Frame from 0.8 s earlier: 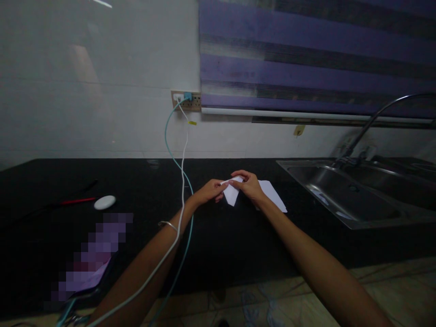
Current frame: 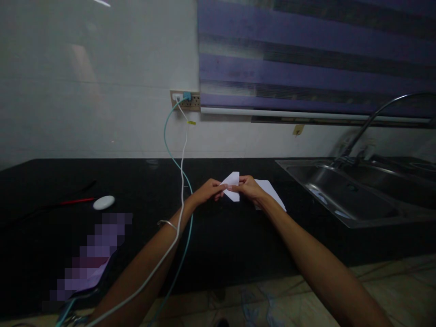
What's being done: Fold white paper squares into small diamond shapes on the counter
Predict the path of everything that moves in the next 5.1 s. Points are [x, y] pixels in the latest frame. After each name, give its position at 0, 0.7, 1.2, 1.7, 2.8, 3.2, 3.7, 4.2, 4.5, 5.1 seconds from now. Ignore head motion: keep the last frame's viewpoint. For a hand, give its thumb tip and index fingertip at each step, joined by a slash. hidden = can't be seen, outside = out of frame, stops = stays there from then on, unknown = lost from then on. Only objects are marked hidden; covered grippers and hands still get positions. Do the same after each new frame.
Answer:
folded white paper: [232, 185] [225, 179] [231, 187] [227, 189] [229, 188] [227, 181] [228, 180] [228, 183] stops
left hand: [228, 185]/[221, 197] [225, 179]/[223, 190] [232, 188]/[226, 198] [231, 191]/[225, 199] [231, 192]/[226, 199] [229, 185]/[225, 194] [226, 182]/[221, 169] [226, 183]/[225, 177] [227, 185]/[224, 179] [229, 186]/[229, 184]
right hand: [229, 189]/[228, 184] [224, 188]/[226, 170] [232, 177]/[232, 177] [229, 182]/[227, 183] [233, 189]/[233, 188] [234, 186]/[234, 183] [234, 182]/[234, 179] [233, 184]/[231, 180] [232, 185]/[230, 181] [230, 186]/[230, 184]

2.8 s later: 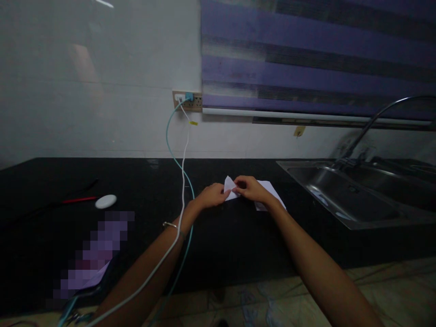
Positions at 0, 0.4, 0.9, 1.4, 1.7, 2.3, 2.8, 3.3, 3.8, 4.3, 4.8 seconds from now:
folded white paper: [230, 188] [228, 182] [229, 181] [229, 184] [229, 184] [230, 186] [230, 184] stops
left hand: [232, 192]/[227, 199] [230, 185]/[226, 194] [227, 182]/[223, 170] [227, 183]/[226, 177] [228, 186]/[225, 179] [231, 186]/[230, 184] [228, 183]/[230, 180] [226, 181]/[228, 177] [229, 182]/[230, 179] [223, 181]/[227, 178] [229, 179]/[228, 183]
right hand: [234, 190]/[234, 188] [235, 186]/[235, 184] [235, 182]/[235, 180] [234, 185]/[232, 181] [233, 185]/[231, 181] [231, 187]/[231, 184] [235, 184]/[233, 180] [235, 182]/[233, 177] stops

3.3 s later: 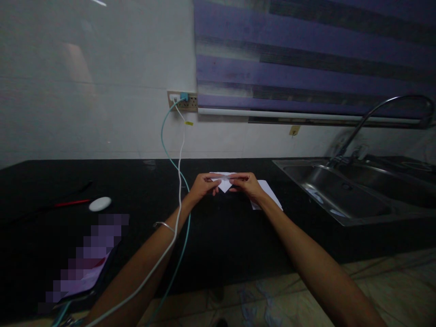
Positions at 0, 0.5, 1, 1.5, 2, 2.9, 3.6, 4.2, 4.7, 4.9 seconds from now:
left hand: [222, 181]/[224, 177] [225, 181]/[226, 178] [219, 181]/[223, 177] [225, 179]/[224, 183] [225, 181]/[226, 182] [222, 184]/[224, 185] [223, 176]/[220, 184] [223, 178]/[220, 188] [218, 171]/[219, 187] [218, 170]/[217, 185]
right hand: [231, 181]/[229, 177] [229, 181]/[228, 177] [230, 181]/[229, 177] [230, 180]/[228, 176] [229, 181]/[227, 178] [228, 185]/[221, 180] [238, 172]/[233, 165] [227, 181]/[227, 185] stops

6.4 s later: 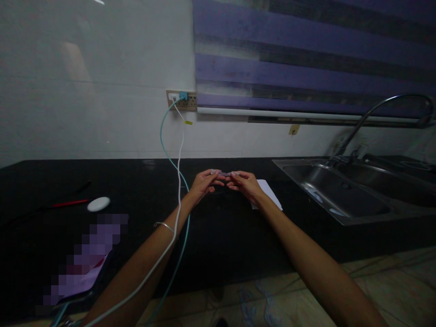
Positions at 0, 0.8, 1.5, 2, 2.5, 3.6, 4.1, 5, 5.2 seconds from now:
left hand: [219, 172]/[223, 174] [221, 172]/[218, 174] [218, 171]/[216, 168] [221, 171]/[216, 167] [225, 175]/[221, 189] [224, 174]/[218, 189] [222, 170]/[223, 181] [219, 179]/[219, 178] [219, 179]/[219, 177]
right hand: [232, 174]/[229, 174] [232, 174]/[233, 173] [233, 173]/[235, 171] [234, 172]/[239, 169] [228, 176]/[231, 174] [231, 175]/[234, 175] [227, 176]/[231, 175] [225, 186]/[225, 180] [226, 185]/[225, 180]

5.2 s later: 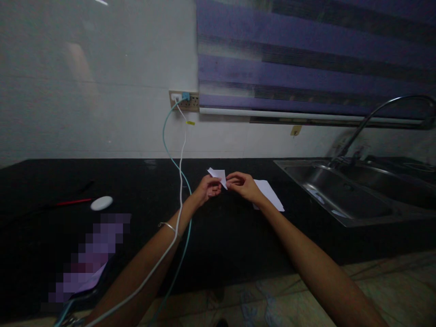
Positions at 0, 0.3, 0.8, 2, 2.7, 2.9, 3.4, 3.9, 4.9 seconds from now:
folded white paper: [219, 176] [221, 176] [233, 173] [226, 169] [222, 168] [223, 169] [222, 171] [217, 176] [224, 192]
left hand: [221, 180]/[221, 178] [223, 183]/[224, 181] [230, 183]/[228, 189] [229, 180]/[227, 186] [225, 176]/[225, 184] [226, 177]/[227, 181] [224, 171]/[225, 171] [217, 172]/[217, 170] [229, 186]/[227, 186]
right hand: [228, 185]/[227, 180] [228, 185]/[228, 180] [231, 183]/[234, 177] [228, 180]/[232, 176] [229, 178]/[229, 177] [228, 179]/[228, 178] [231, 179]/[230, 181] [224, 187]/[223, 189] [231, 184]/[229, 186]

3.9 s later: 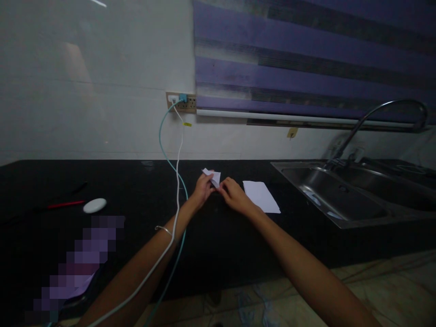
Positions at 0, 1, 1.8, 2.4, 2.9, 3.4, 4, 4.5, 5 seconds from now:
folded white paper: [214, 177] [221, 194] [222, 188] [221, 188] [223, 190] [223, 189] [226, 192] [226, 191] [223, 183]
left hand: [214, 174]/[214, 171] [226, 187]/[224, 188] [225, 180]/[223, 188] [224, 179]/[225, 186] [224, 182]/[222, 189] [223, 182]/[223, 189] [224, 187]/[224, 192] [223, 195]/[228, 189] [227, 186]/[227, 181]
right hand: [220, 189]/[220, 191] [228, 185]/[226, 187] [231, 176]/[230, 176] [226, 180]/[223, 181] [226, 179]/[227, 177] [226, 181]/[227, 181] [228, 179]/[227, 181] [227, 179]/[226, 179] [225, 180]/[227, 172]

